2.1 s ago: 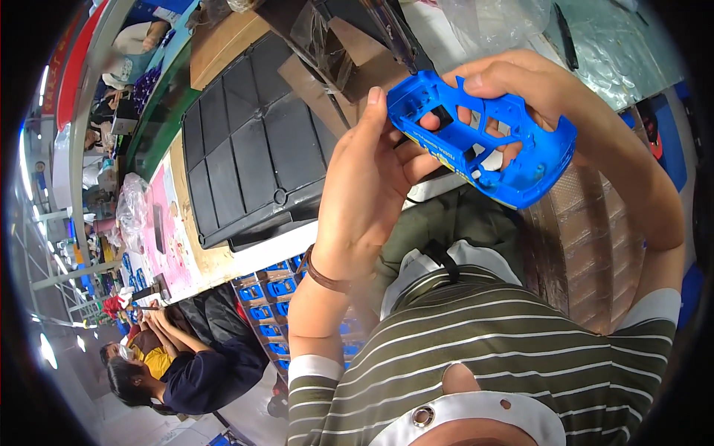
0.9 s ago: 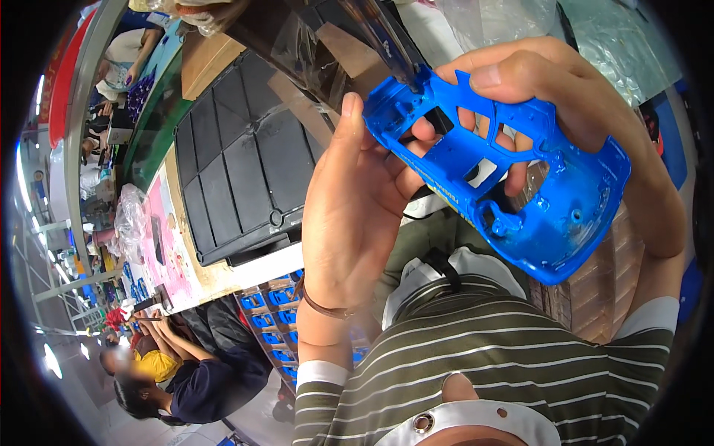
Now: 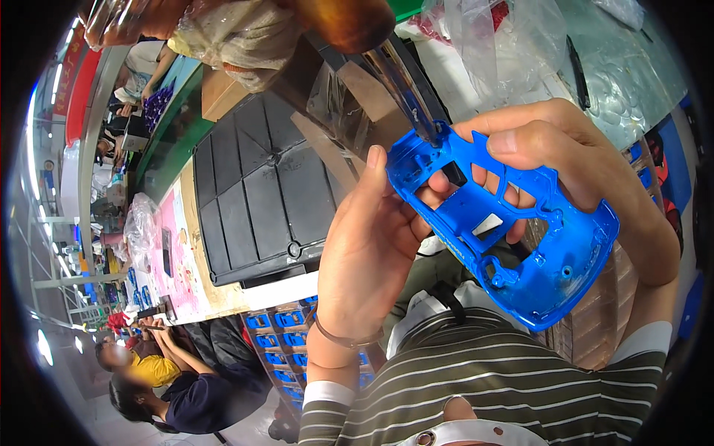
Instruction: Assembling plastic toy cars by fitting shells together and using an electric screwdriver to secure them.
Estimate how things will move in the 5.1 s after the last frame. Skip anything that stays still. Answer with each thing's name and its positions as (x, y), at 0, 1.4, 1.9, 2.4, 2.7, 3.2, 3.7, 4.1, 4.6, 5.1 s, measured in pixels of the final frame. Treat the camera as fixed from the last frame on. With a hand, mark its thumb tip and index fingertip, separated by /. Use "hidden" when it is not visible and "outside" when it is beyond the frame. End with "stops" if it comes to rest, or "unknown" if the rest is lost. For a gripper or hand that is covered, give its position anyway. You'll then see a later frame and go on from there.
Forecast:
blue toy car shell: (500, 221) (509, 220) (505, 212) (510, 233) (307, 332) (194, 265) (203, 276) stops
blue toy car shell: hidden hidden hidden hidden hidden hidden (654, 262) (655, 253) (652, 227) (500, 284)
left hand: (367, 154)/(423, 163) (366, 154)/(433, 157) (365, 155)/(434, 162) (419, 201)/(466, 198) (214, 361)/(213, 312) (204, 272)/(188, 262) (193, 321)/(191, 310) (363, 358)/(377, 351) (535, 335)/(560, 310) (529, 259)/(528, 241)
right hand: (511, 174)/(466, 149) (522, 160)/(471, 151) (503, 143)/(467, 160) (505, 213)/(492, 208) (568, 300)/(534, 255) (611, 217)/(591, 195) (668, 284)/(667, 280) (650, 244)/(655, 255) (660, 236)/(661, 224) (555, 144)/(551, 120)

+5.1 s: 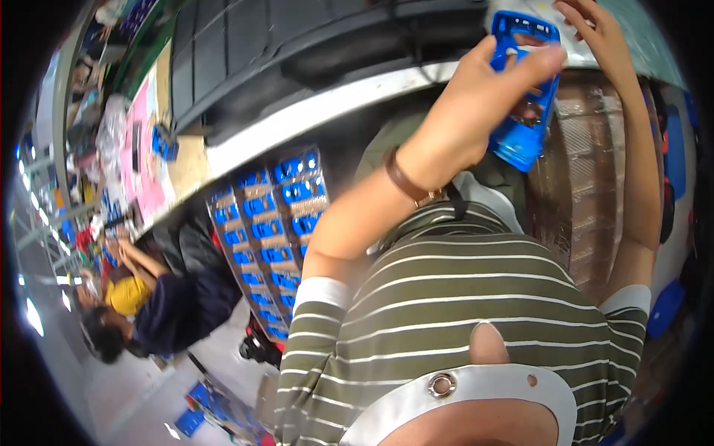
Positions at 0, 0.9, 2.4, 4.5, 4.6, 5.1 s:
blue toy car shell: (522, 91) (468, 104) (490, 59) (515, 23) outside outside
small red plastic piece: hidden outside (544, 10) hidden hidden hidden
left hand: (554, 55)/(545, 63) (438, 38)/(484, 66) (498, 57)/(489, 36) outside outside outside
right hand: (562, 16)/(557, 1) outside (560, 14)/(538, 6) outside/(505, 21) outside outside

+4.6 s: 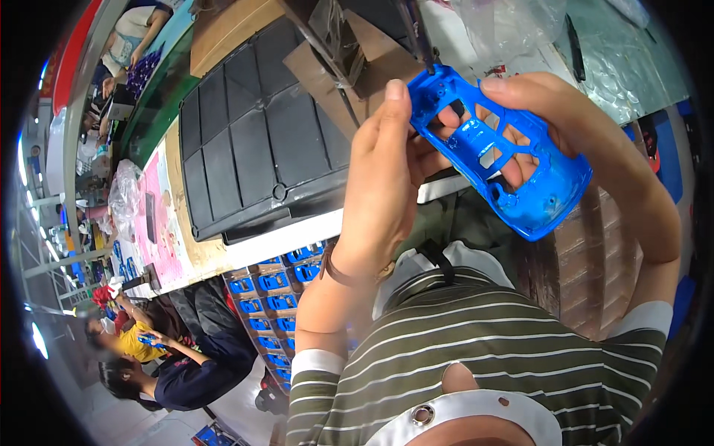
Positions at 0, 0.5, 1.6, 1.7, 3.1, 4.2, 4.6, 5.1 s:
blue toy car shell: (496, 153) (503, 154) (502, 160) (502, 158) (502, 153) (511, 258) (372, 309) (183, 252)
left hand: (388, 81)/(446, 103) (359, 72)/(436, 107) (357, 71)/(433, 101) (357, 72)/(433, 101) (358, 69)/(434, 91) (433, 184)/(474, 189) (276, 320)/(282, 264) (195, 266)/(187, 254)
right hand: (493, 84)/(480, 130) (487, 60)/(469, 107) (484, 63)/(464, 123) (484, 63)/(463, 123) (481, 51)/(456, 115) (526, 231)/(518, 244) (534, 269)/(506, 230) (546, 215)/(527, 208)

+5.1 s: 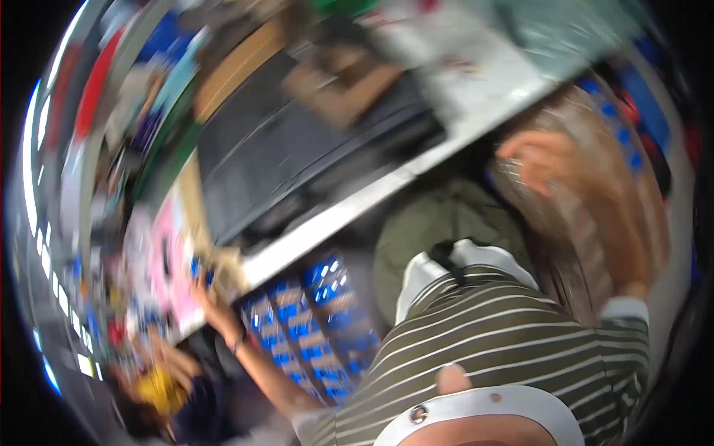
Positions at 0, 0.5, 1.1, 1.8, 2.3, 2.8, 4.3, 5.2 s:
blue toy car shell: (201, 272) (206, 257) stops
blue toy car shell: (635, 159) (635, 159) (632, 169) (542, 202) (448, 192) (446, 176) (458, 164) (457, 173)
small red plastic piece: hidden hidden hidden hidden (481, 66) (480, 70) (475, 135) (467, 148)
left hand: (213, 286)/(205, 274) (205, 283)/(200, 282) (297, 272)/(290, 256) (545, 224)/(548, 162) (429, 177)/(444, 171) (454, 176)/(448, 161) (484, 170)/(451, 139) (483, 177)/(450, 147)
right hand: (526, 153)/(510, 157) (634, 179)/(634, 175) (631, 173)/(639, 171) (540, 181)/(532, 175) (489, 63)/(490, 57) (492, 63)/(489, 65) (486, 134)/(479, 130) (472, 143)/(475, 149)

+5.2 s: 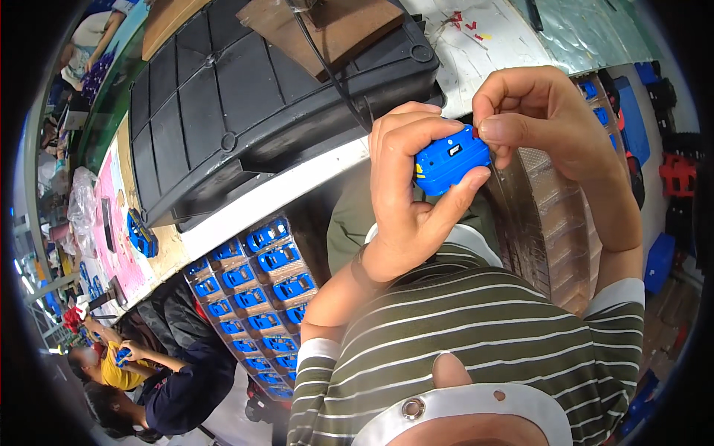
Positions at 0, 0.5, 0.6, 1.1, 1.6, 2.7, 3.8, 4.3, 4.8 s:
blue toy car shell: (451, 159) (468, 184) (463, 188) (451, 163) (462, 159) (444, 164) (473, 116) (475, 47) (477, 36)
small red plastic piece: (475, 133) (491, 172) (491, 169) (494, 157) (496, 146) (465, 148) hidden hidden hidden
left hand: (484, 171)/(452, 126) (496, 198)/(476, 148) (491, 198)/(470, 149) (475, 181)/(442, 133) (489, 179)/(468, 131) (476, 185)/(452, 137) (364, 39)/(417, 55) (326, 5)/(390, 17) outside/(385, 4)
right hand: (486, 129)/(482, 135) (495, 172)/(504, 153) (497, 182)/(500, 159) (524, 142)/(513, 131) (512, 139)/(500, 135) (487, 162)/(482, 114) (470, 61)/(447, 78) outside/(426, 14) outside/(423, 5)

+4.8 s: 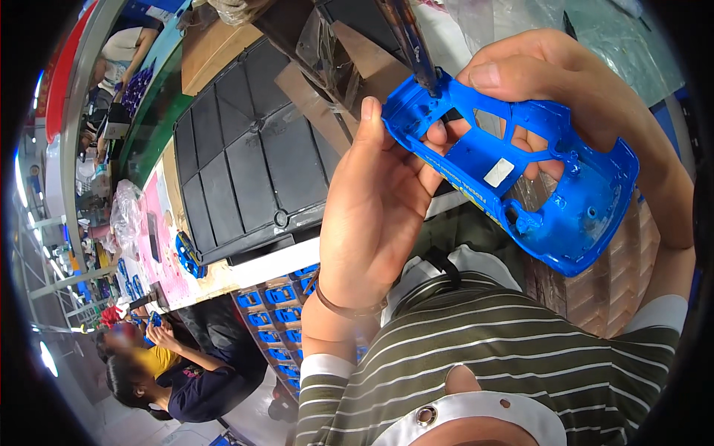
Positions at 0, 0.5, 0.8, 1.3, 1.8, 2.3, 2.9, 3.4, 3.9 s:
blue toy car shell: (511, 171) (513, 177) (509, 178) (509, 174) (509, 173) (509, 171) (516, 190) (513, 194) (505, 147)
left hand: (354, 105)/(425, 116) (359, 102)/(426, 113) (359, 102)/(426, 113) (359, 100)/(424, 115) (359, 96)/(429, 107) (359, 101)/(428, 115) (408, 129)/(452, 127) (410, 145)/(460, 143) (379, 103)/(435, 103)
right hand: (477, 78)/(464, 114) (484, 79)/(469, 116) (481, 81)/(469, 120) (482, 79)/(467, 115) (491, 85)/(476, 117) (492, 84)/(474, 114) (499, 121)/(495, 138) (504, 143)/(488, 163) (487, 78)/(493, 121)

